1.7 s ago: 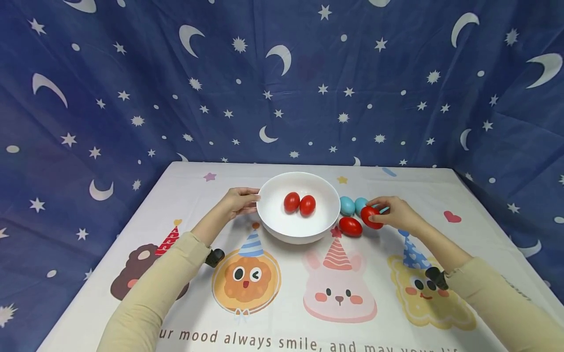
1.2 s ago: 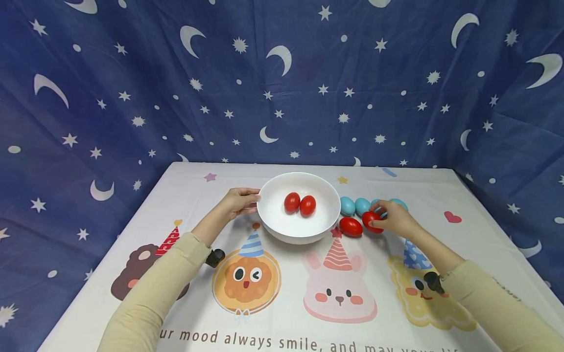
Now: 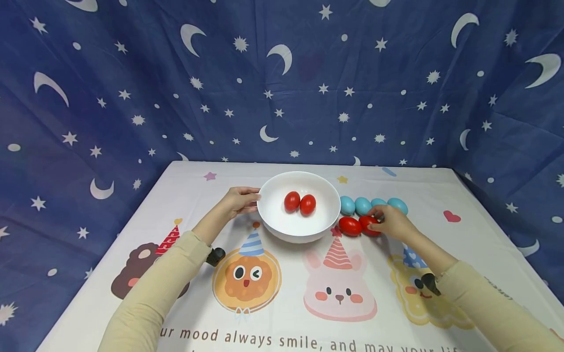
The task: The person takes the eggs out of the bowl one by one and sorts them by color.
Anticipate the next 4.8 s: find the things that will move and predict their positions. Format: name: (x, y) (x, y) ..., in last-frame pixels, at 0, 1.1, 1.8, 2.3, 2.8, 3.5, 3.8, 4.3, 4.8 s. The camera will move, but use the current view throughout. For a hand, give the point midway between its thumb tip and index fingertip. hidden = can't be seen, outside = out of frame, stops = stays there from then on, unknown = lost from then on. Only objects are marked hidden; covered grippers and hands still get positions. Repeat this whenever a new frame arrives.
right hand: (367, 221) (365, 209) (358, 198) (347, 188) (335, 182) (313, 177) (304, 180) (289, 187) (286, 190)

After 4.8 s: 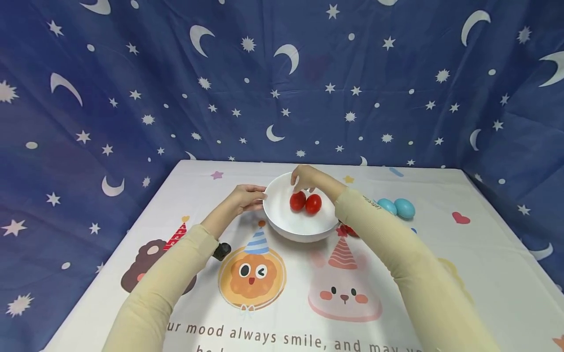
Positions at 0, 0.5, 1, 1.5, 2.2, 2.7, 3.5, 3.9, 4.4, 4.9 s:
red egg: (298, 201) (298, 201) (297, 201) (297, 202) (294, 200) (295, 197) (299, 197) (307, 200) (321, 200) (334, 202)
right hand: (292, 189) (299, 188) (291, 196) (293, 198) (289, 200) (289, 196) (293, 195) (301, 198) (315, 198) (330, 200)

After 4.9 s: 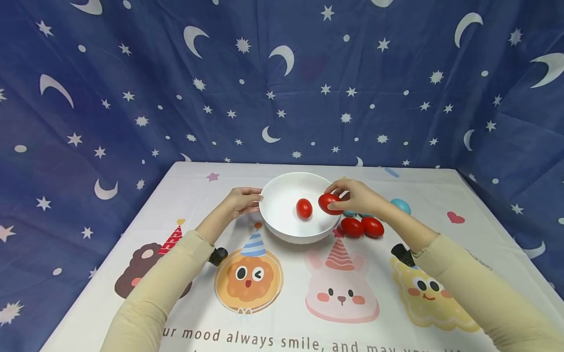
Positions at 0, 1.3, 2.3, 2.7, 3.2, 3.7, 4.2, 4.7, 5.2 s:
red egg: (330, 203) (388, 219) (392, 225) stops
right hand: (326, 201) (383, 217) (387, 224) (387, 224) (387, 220) (384, 212) (375, 207) (360, 199) (344, 190)

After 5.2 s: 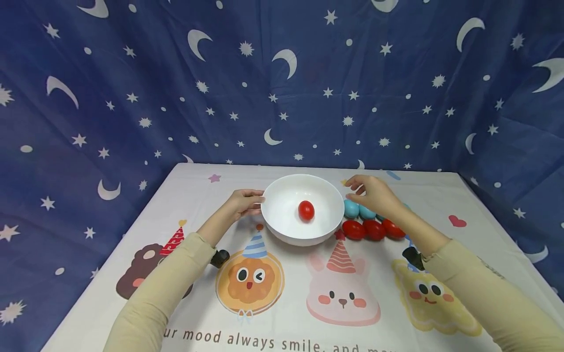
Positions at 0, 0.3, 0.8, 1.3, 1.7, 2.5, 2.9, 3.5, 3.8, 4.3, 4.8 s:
right hand: (346, 192) (339, 190) (323, 189) (310, 183) (301, 182) (299, 197) (299, 204) (299, 209) (299, 205) (299, 200) (300, 197)

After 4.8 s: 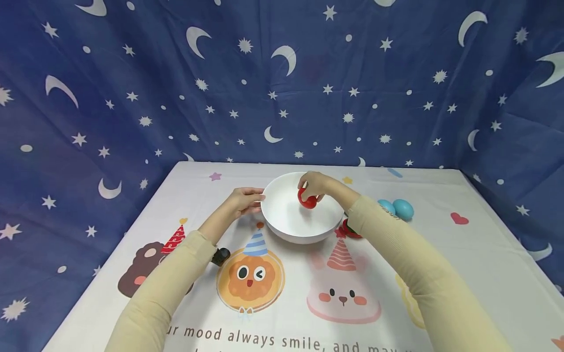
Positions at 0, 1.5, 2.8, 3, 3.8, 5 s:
red egg: (308, 198) (325, 199) (394, 214) (399, 215) (419, 220) (414, 228)
right hand: (300, 195) (318, 195) (388, 210) (393, 211) (414, 217) (407, 225)

